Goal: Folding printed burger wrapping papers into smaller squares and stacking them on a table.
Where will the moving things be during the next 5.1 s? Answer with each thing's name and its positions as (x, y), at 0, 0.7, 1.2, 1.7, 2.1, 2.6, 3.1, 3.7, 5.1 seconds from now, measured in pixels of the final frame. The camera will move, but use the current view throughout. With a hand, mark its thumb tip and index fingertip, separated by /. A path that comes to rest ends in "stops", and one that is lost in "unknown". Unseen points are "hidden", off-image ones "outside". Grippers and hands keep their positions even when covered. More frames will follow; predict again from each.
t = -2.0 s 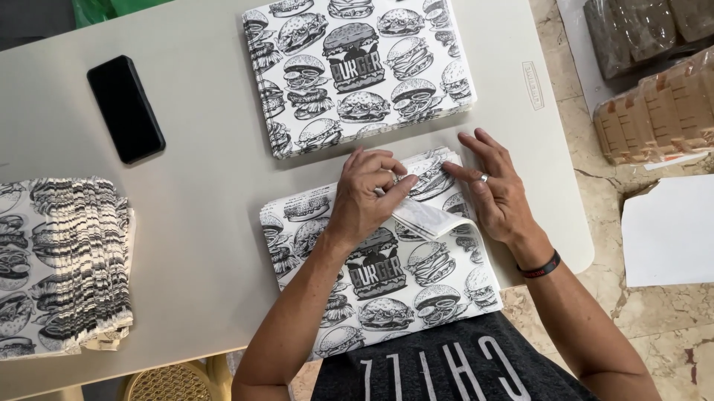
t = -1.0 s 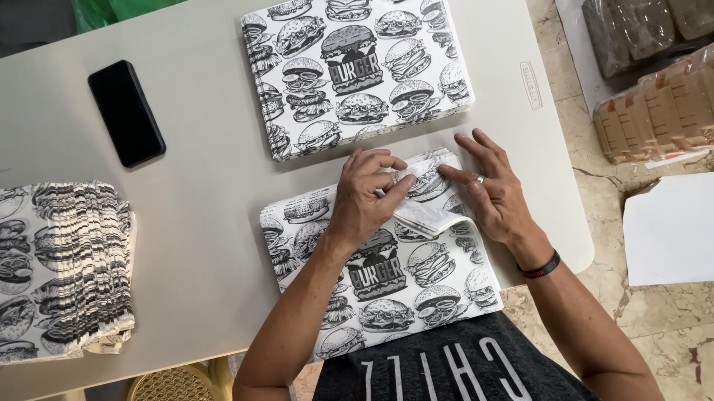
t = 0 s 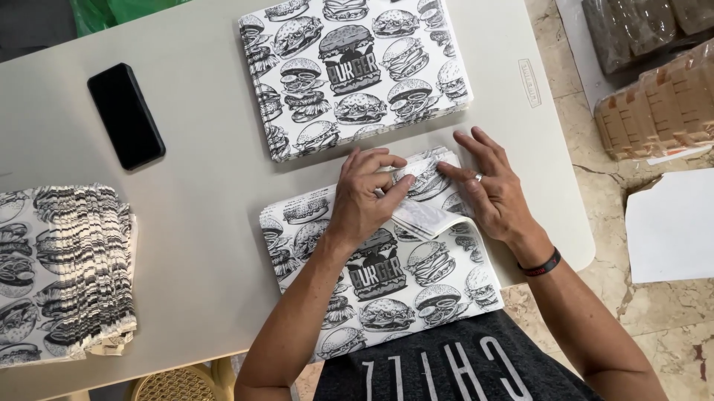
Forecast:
left hand: (413, 179)/(389, 201) (413, 177)/(391, 198) (412, 179)/(389, 201) (415, 181)/(397, 187) (413, 180)/(395, 203) (411, 178)/(393, 199) (413, 178)/(393, 201) (412, 179)/(394, 194) (417, 190)/(416, 171)
right hand: (469, 180)/(438, 165) (481, 177)/(445, 163) (475, 186)/(439, 164) (488, 179)/(450, 160) (478, 177)/(444, 162) (471, 188)/(436, 166) (475, 178)/(442, 165) (485, 178)/(449, 162) (445, 184)/(451, 190)

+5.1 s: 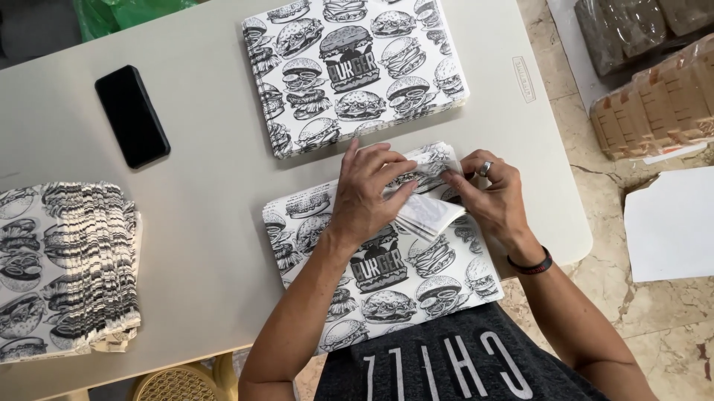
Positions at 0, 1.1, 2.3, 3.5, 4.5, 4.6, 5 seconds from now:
left hand: (417, 183)/(415, 165) (422, 186)/(420, 174) (420, 188)/(426, 176) (423, 191)/(426, 180) stops

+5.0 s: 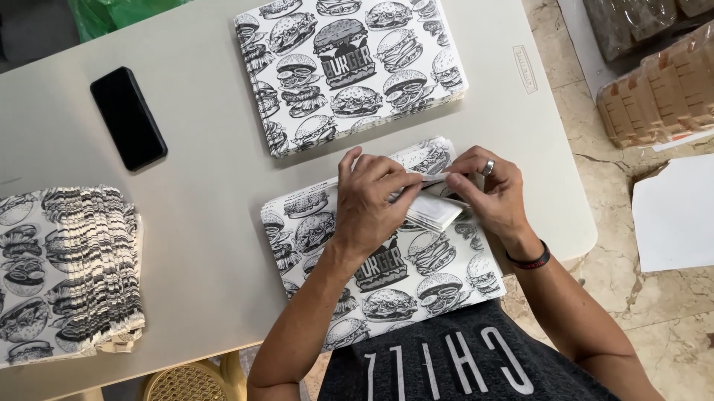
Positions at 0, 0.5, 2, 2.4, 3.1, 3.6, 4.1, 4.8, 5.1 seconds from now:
left hand: (416, 184)/(420, 177) (421, 196)/(426, 187) (426, 196)/(426, 192) (420, 181)/(415, 149) (407, 175)/(394, 202) (413, 175)/(390, 194) (413, 179)/(390, 195) (414, 181)/(411, 158) (414, 182)/(419, 165)
right hand: (445, 174)/(444, 175) (445, 174)/(446, 173) (444, 172)/(445, 175) (443, 183)/(445, 186) (462, 169)/(438, 150) (458, 178)/(433, 155) (454, 179)/(456, 148) (445, 173)/(448, 176) (441, 177)/(449, 180)

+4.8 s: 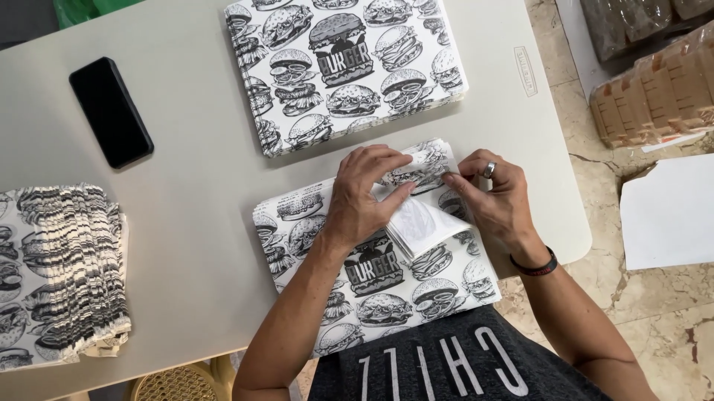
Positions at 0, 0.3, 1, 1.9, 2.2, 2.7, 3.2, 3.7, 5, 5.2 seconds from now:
left hand: (412, 184)/(410, 160) (412, 186)/(418, 168) (405, 183)/(408, 166) (392, 169)/(398, 193) (410, 177)/(390, 200) (411, 181)/(386, 194) (412, 189)/(403, 181) (416, 183)/(386, 200) (406, 172)/(389, 195) (409, 172)/(393, 180)
right hand: (444, 177)/(447, 180) (440, 180)/(448, 184) (445, 170)/(446, 179) (470, 177)/(453, 149) (460, 177)/(441, 154) (475, 180)/(442, 149) (480, 174)/(447, 150) (458, 181)/(434, 156) (461, 182)/(429, 159) (480, 171)/(445, 149)

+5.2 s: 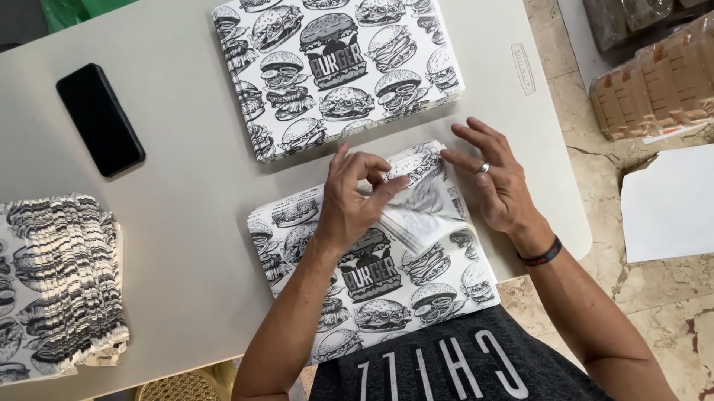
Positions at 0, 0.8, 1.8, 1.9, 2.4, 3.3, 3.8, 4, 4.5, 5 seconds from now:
left hand: (405, 178)/(389, 186) (400, 178)/(382, 202) stops
right hand: (476, 177)/(440, 154) (469, 183)/(435, 158) (457, 184)/(428, 162) (461, 185)/(431, 160) (465, 174)/(436, 158) (472, 179)/(437, 154) (464, 174)/(435, 159) (458, 179)/(431, 162) (477, 177)/(444, 152) (456, 180)/(432, 162)

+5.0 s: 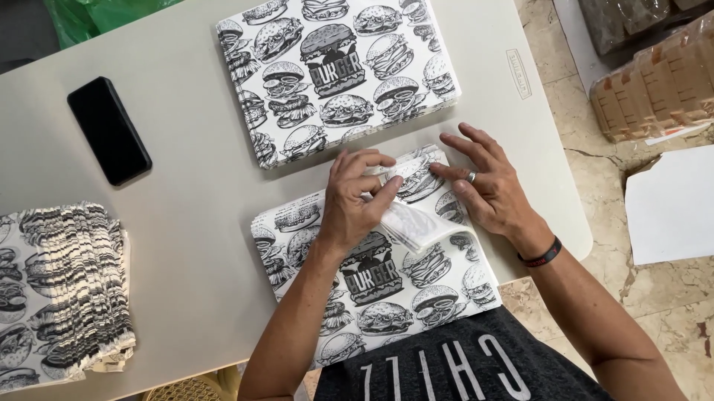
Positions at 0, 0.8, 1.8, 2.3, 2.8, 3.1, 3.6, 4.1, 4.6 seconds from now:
left hand: (402, 180)/(383, 206) (400, 178)/(381, 205) (398, 177)/(382, 204) (397, 175)/(384, 196) (398, 179)/(381, 206) (401, 180)/(381, 205) (402, 179)/(382, 203) (400, 176)/(384, 187) (402, 177)/(380, 202)
right hand: (454, 183)/(430, 166) (460, 177)/(434, 165) (454, 184)/(429, 168) (466, 177)/(437, 164) (454, 188)/(426, 171) (477, 181)/(442, 156) (457, 181)/(432, 165) (472, 180)/(439, 160) (456, 184)/(430, 168)

